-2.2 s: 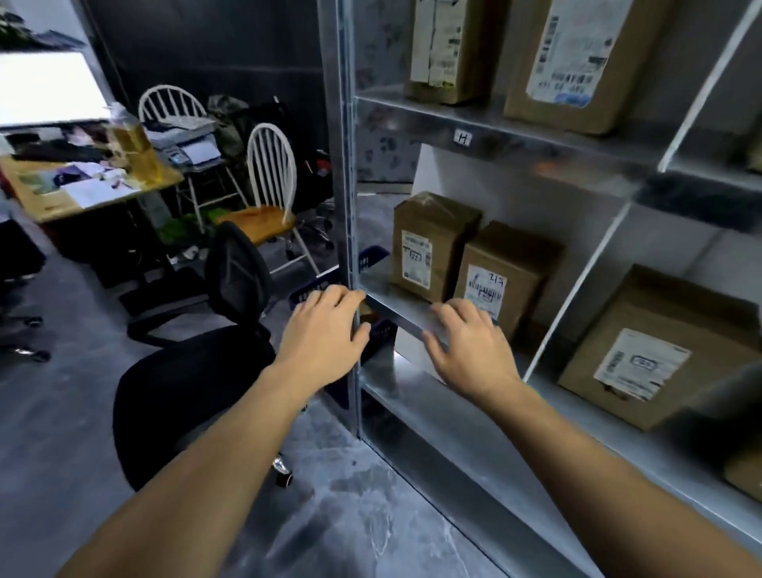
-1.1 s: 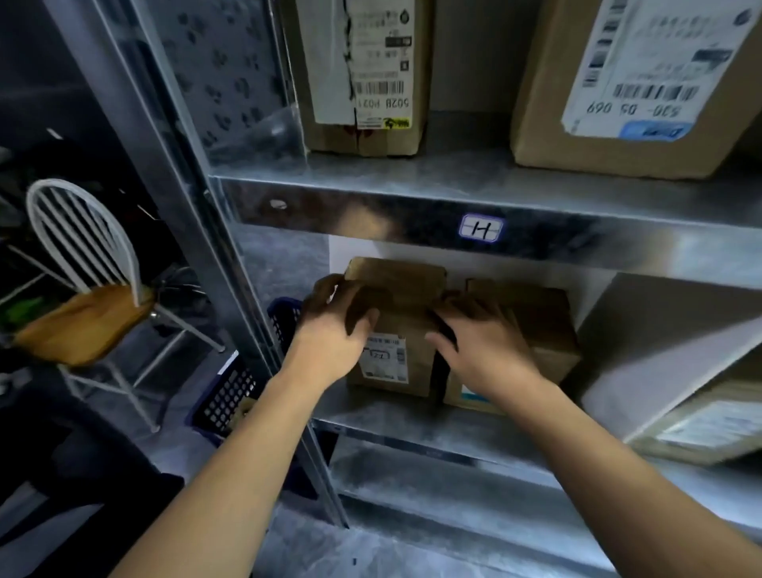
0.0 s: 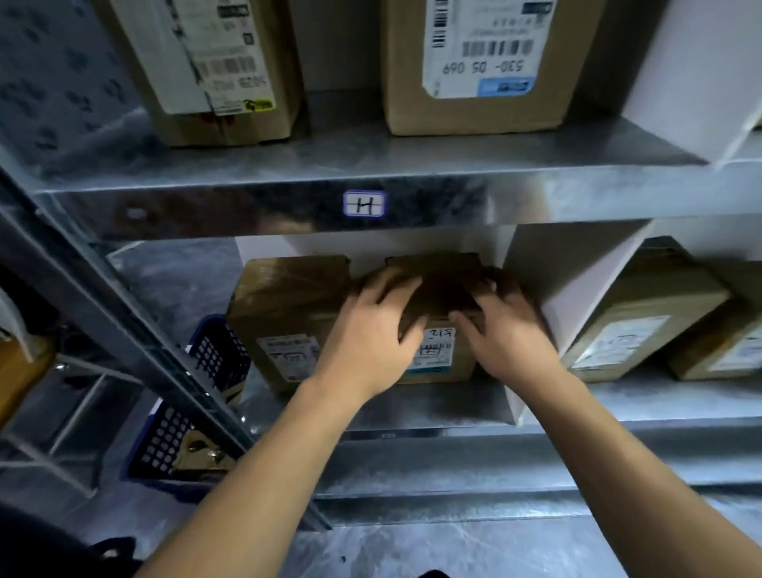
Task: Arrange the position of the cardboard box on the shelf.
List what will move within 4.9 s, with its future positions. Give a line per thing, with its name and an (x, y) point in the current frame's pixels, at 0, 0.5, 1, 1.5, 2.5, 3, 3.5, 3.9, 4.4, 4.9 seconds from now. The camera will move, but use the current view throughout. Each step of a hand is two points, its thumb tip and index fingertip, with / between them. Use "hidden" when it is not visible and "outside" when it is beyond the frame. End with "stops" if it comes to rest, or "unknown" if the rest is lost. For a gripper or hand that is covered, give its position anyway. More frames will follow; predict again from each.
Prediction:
cardboard box with blue-striped label: (431, 316) (438, 320) (445, 321) (451, 334) stops
larger cardboard box with black markings: (637, 312) (637, 312) (637, 312) (637, 312) (597, 312) (564, 312) (513, 318) stops
small brown box with large white label: (720, 322) (720, 322) (720, 322) (720, 322) (720, 322) (720, 322) (720, 322) (731, 320) (727, 320) (756, 323)
left hand: (419, 319)/(413, 273) (427, 320)/(420, 287) (433, 330)/(425, 292) (473, 376)/(466, 332) (668, 317)/(643, 270) (623, 307)/(611, 276) (761, 292)/(743, 256) outside outside/(758, 293) outside
right hand: (453, 313)/(462, 281) (464, 319)/(468, 290) (471, 331)/(478, 297) (554, 400)/(551, 363) (724, 323)/(719, 278) (675, 305)/(675, 270) outside outside outside outside

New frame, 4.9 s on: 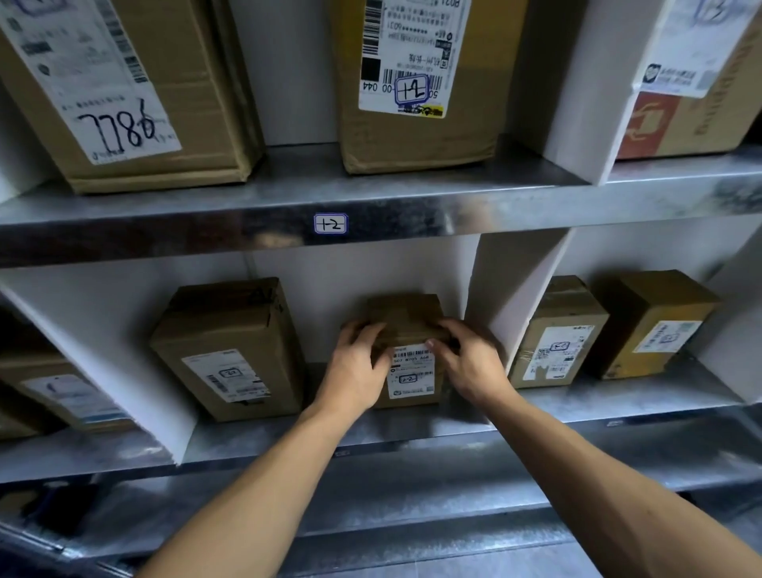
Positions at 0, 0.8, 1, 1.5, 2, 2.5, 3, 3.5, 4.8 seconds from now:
small yellow-brown cardboard box: (654, 323) (654, 323) (654, 323) (654, 323) (654, 323) (654, 322) (660, 321) (679, 322) (690, 320)
left hand: (392, 349)/(383, 323) (369, 378)/(361, 346) (371, 402)/(364, 363) (462, 466)/(455, 414) (663, 377)/(652, 339) (677, 313)/(660, 278) (675, 313)/(656, 290) (686, 307)/(666, 276) (563, 328)/(541, 299)
right hand: (431, 342)/(432, 322) (438, 372)/(439, 351) (448, 400)/(452, 374) (534, 466)/(536, 430) (717, 378)/(716, 353) (711, 306)/(701, 283) (716, 309)/(699, 292) (724, 301)/(713, 283) (604, 315)/(588, 294)

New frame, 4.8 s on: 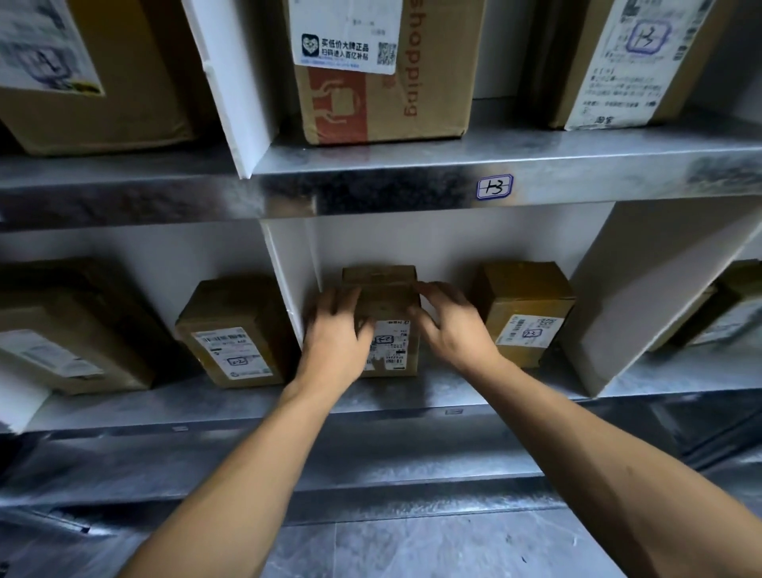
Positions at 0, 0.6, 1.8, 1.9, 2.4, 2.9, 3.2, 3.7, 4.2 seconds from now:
small taped box with handwritten label: (685, 316) (685, 316) (685, 316) (685, 316) (685, 316) (685, 316) (680, 297) (674, 303) (676, 306)
small dark brown box with handwritten label: (729, 306) (729, 306) (761, 293) (761, 291) outside outside stops
left hand: (371, 317)/(358, 286) (588, 375)/(581, 341) outside/(743, 271) outside/(738, 276) outside (758, 289)/(739, 267) (692, 291)/(655, 271) (671, 301)/(658, 274) (671, 307)/(656, 276)
right hand: (412, 305)/(412, 282) (642, 392)/(647, 374) outside/(756, 271) outside/(761, 272) outside outside (713, 278)/(696, 259) (699, 292)/(681, 274) (709, 295)/(692, 274)

